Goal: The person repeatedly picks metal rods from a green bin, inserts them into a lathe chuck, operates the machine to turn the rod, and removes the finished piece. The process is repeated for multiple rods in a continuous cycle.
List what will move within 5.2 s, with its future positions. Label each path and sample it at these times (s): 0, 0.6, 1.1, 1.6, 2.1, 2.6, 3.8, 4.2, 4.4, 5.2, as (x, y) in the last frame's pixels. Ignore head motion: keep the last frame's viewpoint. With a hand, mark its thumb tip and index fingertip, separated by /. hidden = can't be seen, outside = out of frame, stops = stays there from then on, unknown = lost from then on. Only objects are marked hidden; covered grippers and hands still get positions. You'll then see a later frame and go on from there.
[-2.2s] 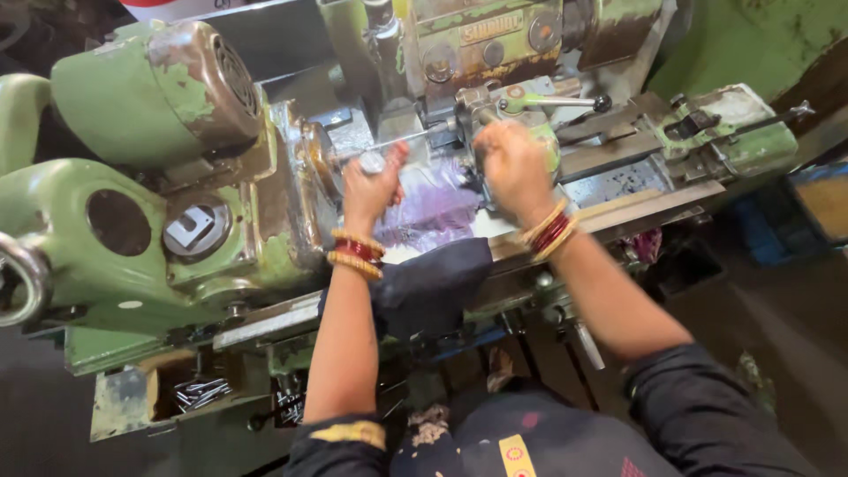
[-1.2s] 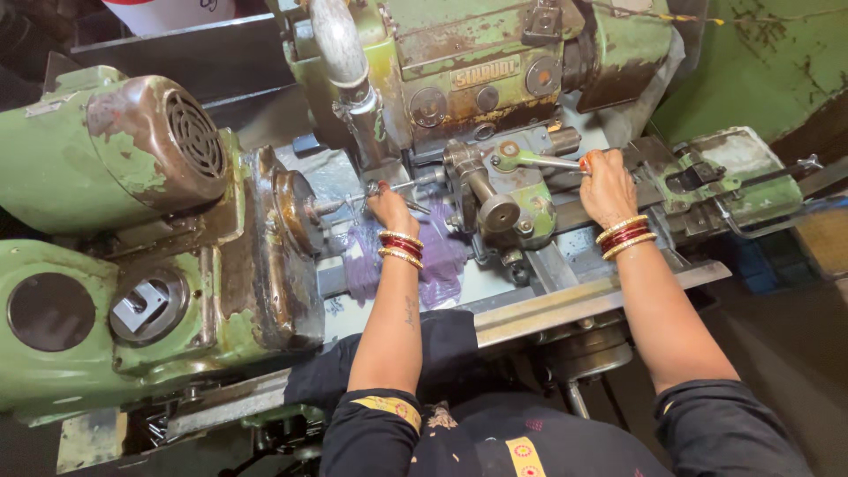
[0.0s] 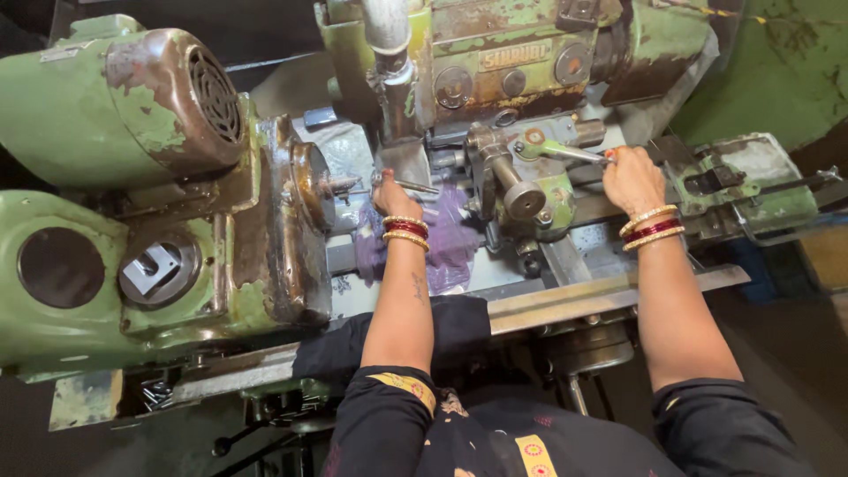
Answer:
steel rod: (408, 187) (409, 188) (409, 176) (406, 179) (398, 210) (387, 255) hidden hidden outside hidden
small steel clamp collar: (376, 179) hidden hidden hidden hidden (396, 244) outside outside (229, 426) (245, 452)
left hand: (383, 166)/(388, 172) (373, 163)/(381, 165) (375, 158)/(376, 160) (375, 160)/(374, 161) (432, 197)/(431, 205) (403, 248)/(375, 231) (270, 468)/(248, 464) (242, 456)/(225, 457) (286, 473)/(284, 470) outside
right hand: (610, 162)/(612, 158) (618, 162)/(622, 153) (604, 183)/(610, 179) (611, 171)/(611, 152) (781, 279)/(785, 273) (812, 325)/(810, 312) (268, 459)/(279, 474) (254, 441)/(257, 441) (270, 392)/(276, 398) (279, 408)/(289, 406)

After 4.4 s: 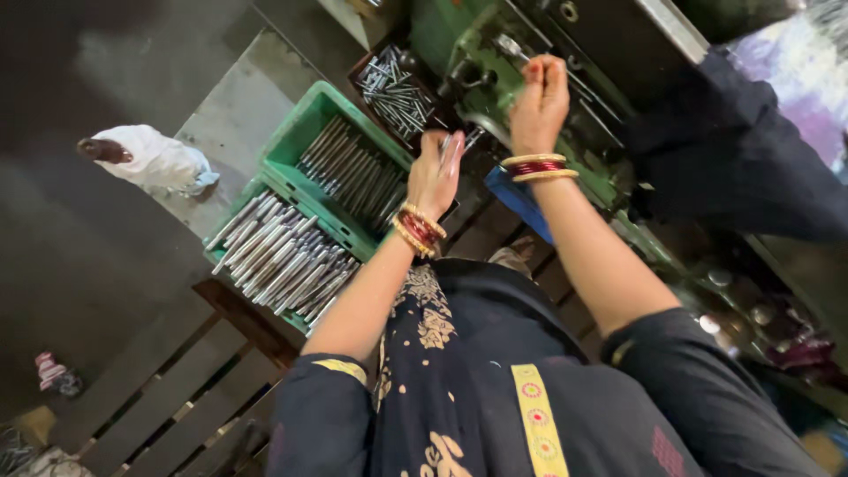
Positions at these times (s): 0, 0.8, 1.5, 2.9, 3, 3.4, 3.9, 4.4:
steel rod: hidden hidden (243, 239) (529, 102) (535, 104) (531, 131) (604, 95) (580, 87)
small steel clamp collar: (510, 48) (504, 82) (502, 79) (565, 44) (572, 44) (575, 70) (621, 79) (631, 106)
left hand: (455, 140)/(439, 137) (230, 232)/(224, 228) (230, 251)/(222, 256) (565, 77)/(566, 5) (573, 82)/(575, 8) (568, 83)/(576, 52) (631, 99)/(636, 64) (666, 112)/(635, 101)
right hand: (535, 65)/(527, 77) (530, 86)/(529, 96) (531, 85)/(529, 93) (586, 69)/(564, 84) (588, 70)/(564, 86) (594, 93)/(603, 93) (652, 91)/(634, 103) (653, 117)/(612, 120)

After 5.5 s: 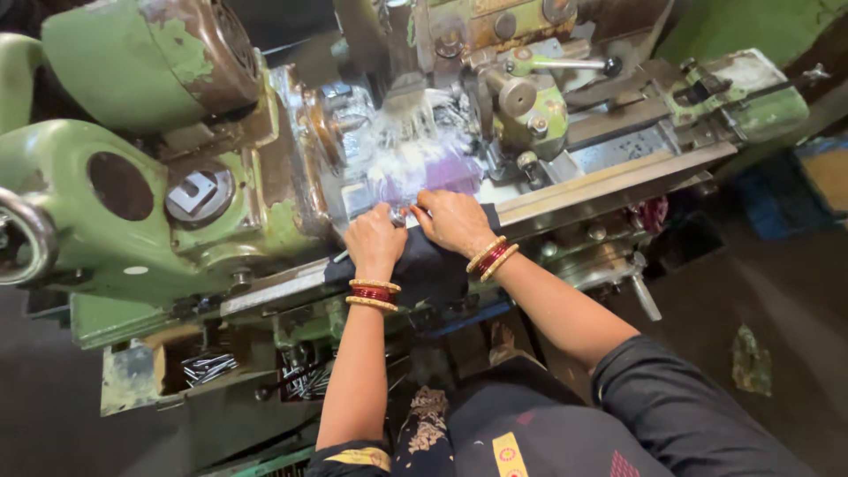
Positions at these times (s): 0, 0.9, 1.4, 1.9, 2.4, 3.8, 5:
steel rod: hidden hidden (403, 106) (403, 106) (404, 116) (406, 116) (411, 148)
steel rod: (355, 246) (354, 245) (387, 186) (415, 134) (427, 126) (427, 124) (407, 119)
small steel clamp collar: (399, 215) (398, 216) (399, 214) (376, 107) (389, 112) (392, 105) (375, 120)
left hand: (403, 212)/(388, 219) (404, 210)/(388, 218) (403, 213)/(388, 217) (392, 80)/(397, 100) (394, 105)/(396, 113) (396, 101)/(405, 109) (376, 115)/(383, 116)
right hand: (413, 209)/(425, 207) (415, 208)/(426, 206) (412, 212)/(424, 210) (564, 35)/(571, 18) (595, 78)/(593, 64) (600, 80)/(601, 72) (600, 85)/(601, 78)

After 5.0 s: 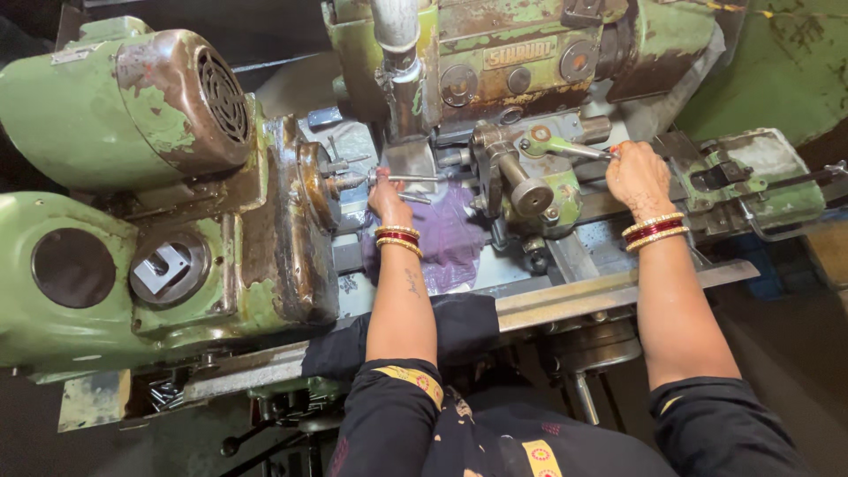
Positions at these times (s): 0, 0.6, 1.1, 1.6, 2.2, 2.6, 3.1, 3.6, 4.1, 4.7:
steel rod: (411, 199) (402, 193) (394, 213) (383, 238) hidden hidden hidden (221, 439) hidden hidden
small steel clamp collar: hidden hidden hidden (395, 237) (318, 357) (289, 396) (274, 425) (184, 471) outside outside
small metal key: hidden hidden hidden (760, 327) hidden hidden hidden (256, 393) hidden hidden
left hand: (376, 162)/(384, 163) (368, 161)/(378, 158) (432, 180)/(420, 184) (407, 242)/(374, 222) (342, 332)/(316, 318) (313, 360)/(287, 348) (307, 389)/(283, 379) (230, 418)/(206, 421) (231, 447)/(195, 450) (249, 452)/(216, 450)
right hand: (616, 161)/(617, 152) (612, 172)/(612, 158) (757, 275)/(768, 263) (772, 306)/(771, 290) (361, 308)/(360, 316) (329, 335)/(329, 349) (316, 371)/(319, 386) (272, 384)/(273, 402) (245, 417)/(254, 432) (255, 432)/(257, 447)

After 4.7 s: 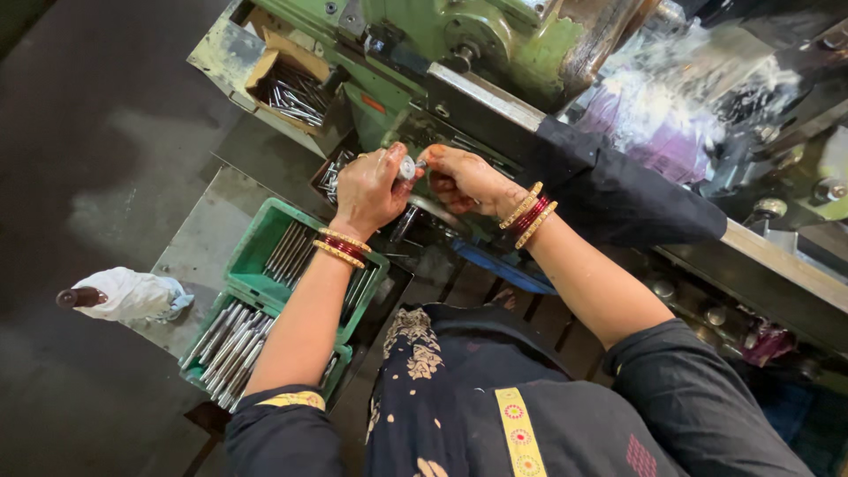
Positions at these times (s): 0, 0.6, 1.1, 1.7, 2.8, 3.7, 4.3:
steel rod: hidden (388, 172) (364, 279) hidden hidden hidden hidden
steel rod: hidden hidden hidden hidden (249, 276) (470, 185) hidden
small steel clamp collar: (407, 168) (390, 156) (433, 154) (447, 156) (449, 161) (497, 131) (527, 175)
small metal key: hidden hidden hidden (485, 218) hidden (510, 145) hidden
left hand: (416, 167)/(402, 142) (403, 171)/(383, 141) (362, 251)/(358, 253) (228, 320)/(226, 315) (265, 304)/(260, 278) (495, 153)/(498, 122) (551, 194)/(558, 176)
right hand: (429, 158)/(425, 169) (414, 154)/(411, 159) (456, 156)/(454, 159) (467, 157)/(465, 167) (463, 169)/(464, 172) (519, 144)/(509, 155) (549, 174)/(539, 198)

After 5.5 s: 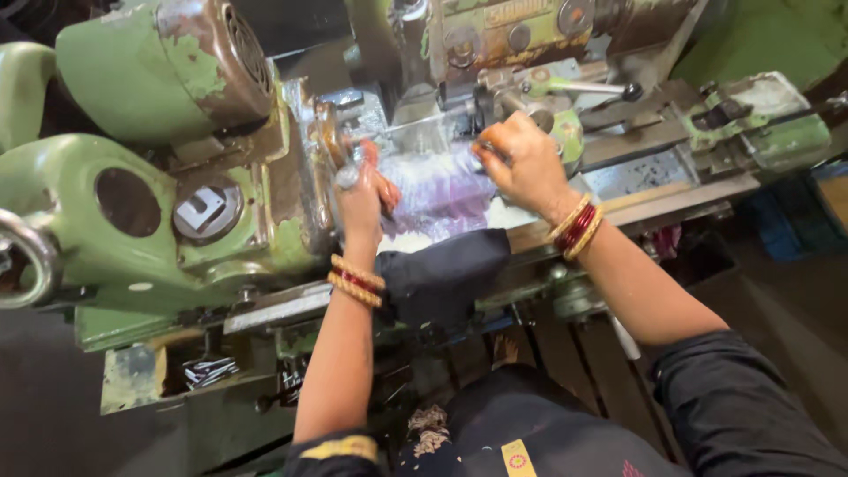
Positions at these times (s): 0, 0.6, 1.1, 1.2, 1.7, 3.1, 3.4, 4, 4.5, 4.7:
steel rod: (408, 125) (408, 125) (419, 126) (418, 126) (420, 125) (426, 162) (418, 154) (417, 151) (417, 152) (422, 171)
steel rod: (382, 207) (437, 154) (435, 146) (434, 144) (434, 147) (420, 147) (413, 139) stops
small steel clamp collar: (347, 176) (399, 131) (398, 134) (396, 132) (397, 130) (388, 145) (381, 142) stops
tailstock lever with black knob: (590, 87) (576, 90) (576, 96) (576, 96) (578, 96) (574, 101) (578, 101) (575, 108) (585, 103) (585, 103)
left hand: (366, 155)/(375, 194) (407, 115)/(408, 120) (405, 117)/(406, 121) (405, 118)/(406, 121) (406, 117)/(408, 120) (389, 126)/(398, 131) (383, 128)/(391, 125) (379, 124)/(389, 123) (377, 126)/(389, 124) (401, 132)/(407, 142)
right hand: (484, 154)/(487, 149) (607, 88)/(605, 71) (618, 110)/(614, 96) (619, 111)/(615, 96) (618, 109)/(615, 96) (612, 103)/(615, 98) (613, 101)/(617, 96) (610, 125)/(609, 116) (749, 120)/(750, 90) (832, 172)/(828, 175)

